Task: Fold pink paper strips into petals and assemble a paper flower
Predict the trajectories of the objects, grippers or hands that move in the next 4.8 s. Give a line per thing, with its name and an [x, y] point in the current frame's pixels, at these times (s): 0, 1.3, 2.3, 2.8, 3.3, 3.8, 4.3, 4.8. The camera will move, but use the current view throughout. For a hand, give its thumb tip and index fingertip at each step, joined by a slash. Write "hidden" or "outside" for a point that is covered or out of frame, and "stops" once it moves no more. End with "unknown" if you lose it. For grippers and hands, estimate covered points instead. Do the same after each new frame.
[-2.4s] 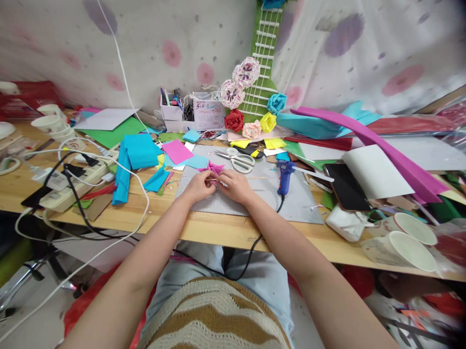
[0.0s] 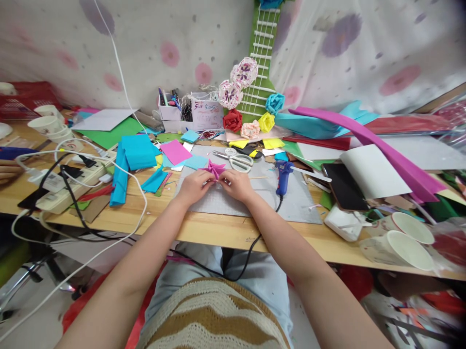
thin wooden stick: [243, 178] hidden hidden [236, 181] stops
left hand: [213, 181]/[215, 180] [209, 182]/[210, 180] [212, 182]/[209, 180] [211, 179]/[208, 182] [208, 179]/[207, 180] stops
right hand: [219, 180]/[219, 182] [213, 179]/[210, 178] [214, 180]/[214, 179] [214, 183]/[213, 178] [217, 181]/[214, 178] [215, 179]/[213, 178] stops

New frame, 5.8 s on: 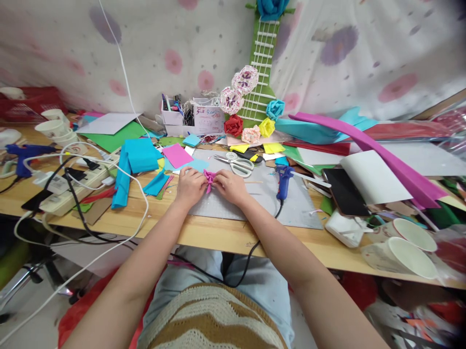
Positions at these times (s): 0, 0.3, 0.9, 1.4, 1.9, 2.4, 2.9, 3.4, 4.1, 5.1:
left hand: [207, 181]/[207, 185] [209, 181]/[208, 184] [212, 181]/[208, 183] [210, 180]/[206, 175] [211, 184]/[208, 183] [212, 183]/[210, 183] [216, 183]/[212, 179] [213, 180]/[212, 181] [214, 180]/[211, 180] [209, 175]/[208, 177]
right hand: [213, 183]/[213, 182] [213, 182]/[214, 182] [215, 178]/[216, 178] [216, 181]/[216, 181] [215, 183]/[215, 183] [215, 183]/[216, 183] [220, 177]/[217, 177] [220, 177]/[217, 178] [218, 177]/[216, 179] [216, 176]/[218, 176]

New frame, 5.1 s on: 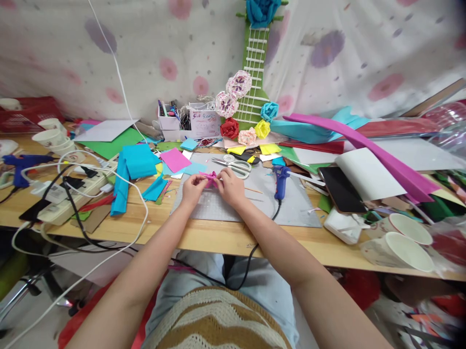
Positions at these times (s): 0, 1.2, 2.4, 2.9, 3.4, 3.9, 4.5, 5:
left hand: [207, 179]/[206, 180] [210, 187]/[207, 188] [206, 181]/[205, 184] [198, 179]/[195, 176] [190, 182]/[193, 173] [205, 191]/[212, 182] [202, 189]/[212, 185] [212, 190]/[216, 187]
right hand: [214, 179]/[216, 179] [213, 186]/[212, 186] [217, 182]/[214, 181] [222, 186]/[223, 187] [213, 192]/[208, 189] [217, 191]/[214, 190] [221, 187]/[219, 186] [218, 187]/[217, 187]

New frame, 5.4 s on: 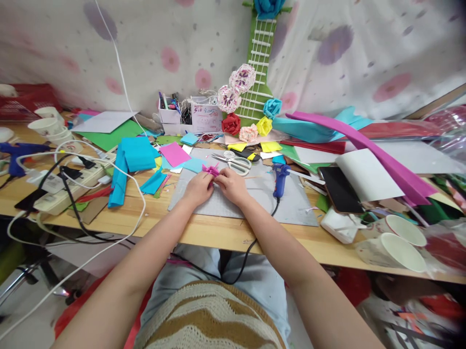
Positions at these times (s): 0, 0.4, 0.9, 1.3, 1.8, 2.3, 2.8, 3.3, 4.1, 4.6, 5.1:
left hand: [210, 184]/[214, 182] [208, 183]/[212, 176] [210, 183]/[215, 180] [211, 181]/[214, 180] [211, 181]/[215, 180] [211, 181]/[214, 181] [211, 181]/[213, 178] [210, 181]/[214, 177] [212, 180]/[214, 176] [213, 179]/[216, 172] [210, 178]/[212, 175]

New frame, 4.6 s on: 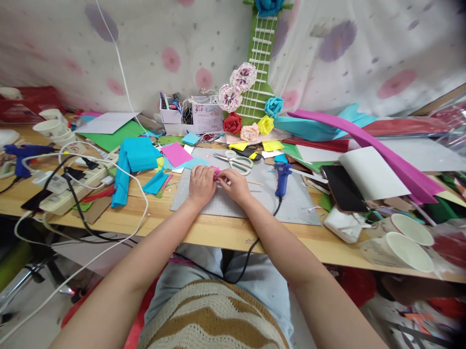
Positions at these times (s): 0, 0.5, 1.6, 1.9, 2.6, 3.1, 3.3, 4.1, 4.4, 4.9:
left hand: [214, 178]/[218, 172] [212, 178]/[214, 174] [214, 182]/[214, 181] stops

